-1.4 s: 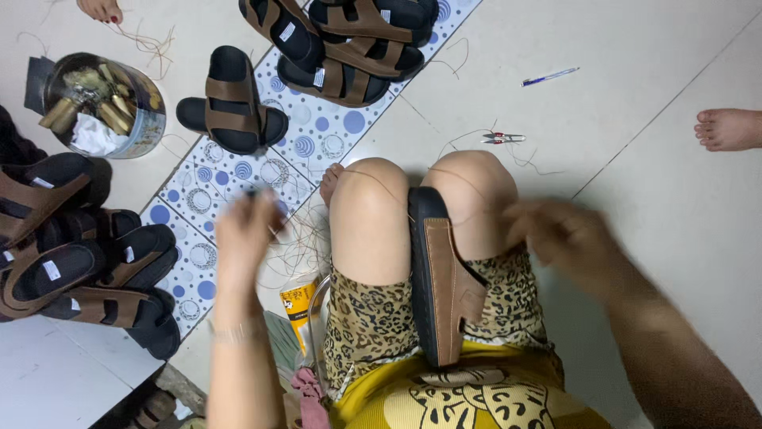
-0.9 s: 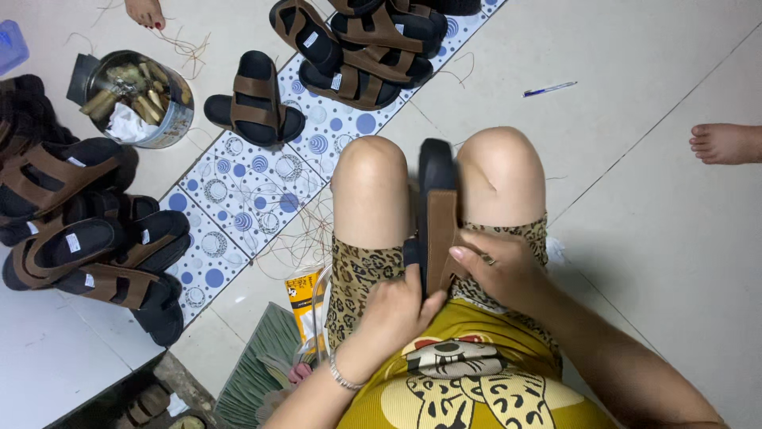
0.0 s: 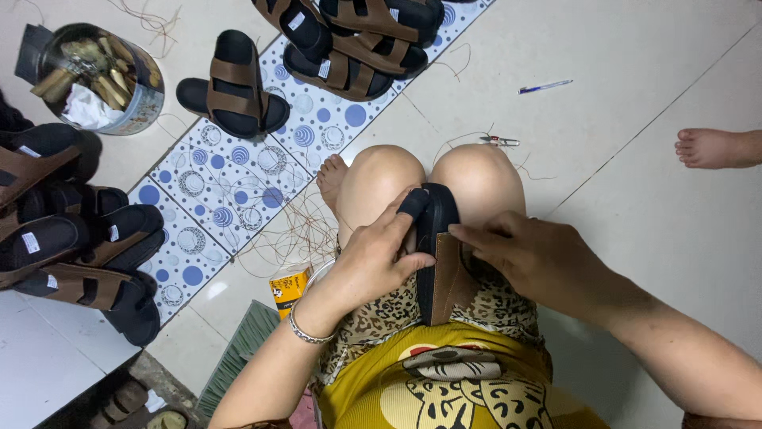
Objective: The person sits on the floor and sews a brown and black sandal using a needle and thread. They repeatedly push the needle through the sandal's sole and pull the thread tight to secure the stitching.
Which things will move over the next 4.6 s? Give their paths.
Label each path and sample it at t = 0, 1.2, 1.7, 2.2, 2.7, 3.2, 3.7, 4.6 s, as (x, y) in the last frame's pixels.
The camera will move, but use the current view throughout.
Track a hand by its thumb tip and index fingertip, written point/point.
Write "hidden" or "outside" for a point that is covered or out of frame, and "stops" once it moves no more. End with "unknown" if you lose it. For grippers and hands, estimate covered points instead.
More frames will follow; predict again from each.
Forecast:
brown and black sandal: (441, 255) (456, 249) (451, 249) (454, 244) (454, 244) (454, 244) (444, 248) (452, 239)
sewing awl with needle tip: hidden (472, 223) (471, 228) (521, 223) (525, 222) (592, 186) (649, 155) (510, 230)
brown sewing thread: hidden (419, 232) (437, 237) (476, 229) (477, 225) (473, 237) (472, 231) (432, 219)
left hand: (432, 263)/(421, 202) (398, 257)/(397, 236) (443, 252)/(428, 253) (403, 217)/(399, 221) (471, 280)/(455, 296) (423, 237)/(405, 245) (421, 272)/(405, 292) (485, 280)/(467, 279)
right hand: (481, 256)/(457, 233) (467, 232)/(456, 203) (471, 235)/(461, 208) (491, 242)/(477, 213) (491, 225)/(490, 236) (487, 244)/(480, 245) (616, 129)/(620, 143) (487, 234)/(465, 233)

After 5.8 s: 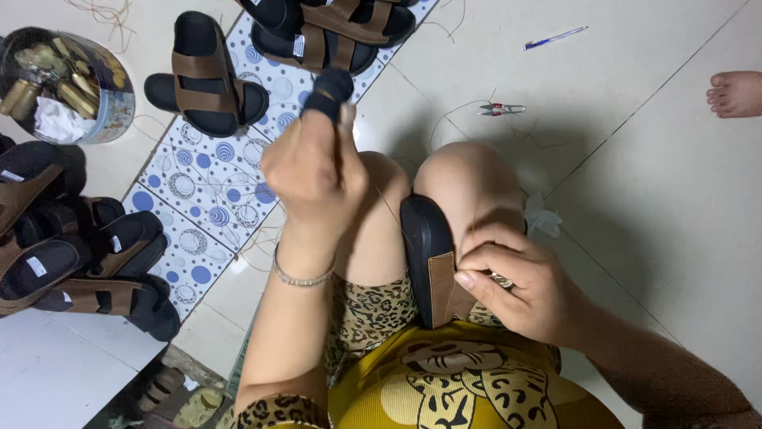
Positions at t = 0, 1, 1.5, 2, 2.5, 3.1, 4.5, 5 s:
brown and black sandal: (433, 263) (439, 269) (440, 266) (434, 262) (442, 264) (439, 269) (440, 269) (449, 277)
sewing awl with needle tip: (500, 280) (496, 266) (490, 262) (480, 258) (471, 254) hidden hidden (512, 269)
brown sewing thread: (388, 209) (456, 245) (453, 242) (460, 212) (429, 260) (447, 249) (449, 238) (452, 258)
left hand: (342, 109)/(344, 125) (420, 290)/(393, 282) (434, 280)/(417, 206) (437, 270)/(420, 194) (412, 314)/(421, 296) (412, 277)/(401, 276) (403, 264)/(398, 265) (419, 238)/(438, 260)
right hand: (458, 271)/(456, 278) (489, 279)/(460, 260) (493, 276)/(449, 253) (453, 255)/(447, 247) (460, 265)/(450, 233) (516, 276)/(466, 232) (495, 244)/(492, 248) (478, 261)/(468, 258)

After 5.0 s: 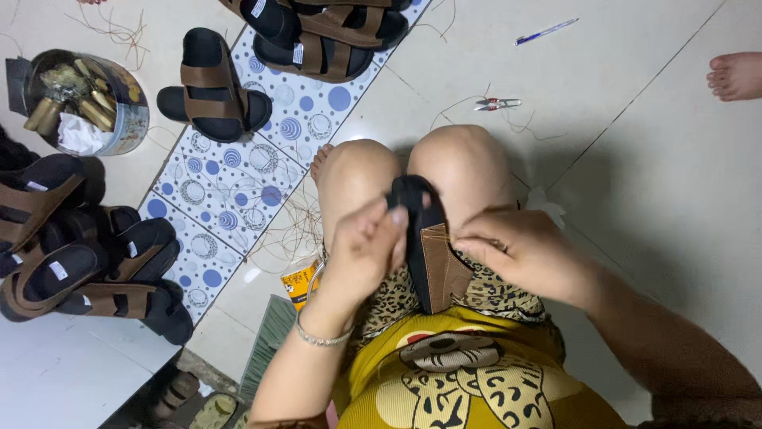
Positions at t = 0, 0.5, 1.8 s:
brown and black sandal: (431, 248) (421, 240) (415, 270)
sewing awl with needle tip: (500, 247) (474, 234) hidden
brown sewing thread: (438, 235) (375, 177) (424, 236)
left hand: (400, 211)/(420, 233) (336, 102)/(357, 111) (263, 252)/(267, 261)
right hand: (466, 240)/(457, 239) (438, 232)/(436, 245) (519, 121)/(523, 135)

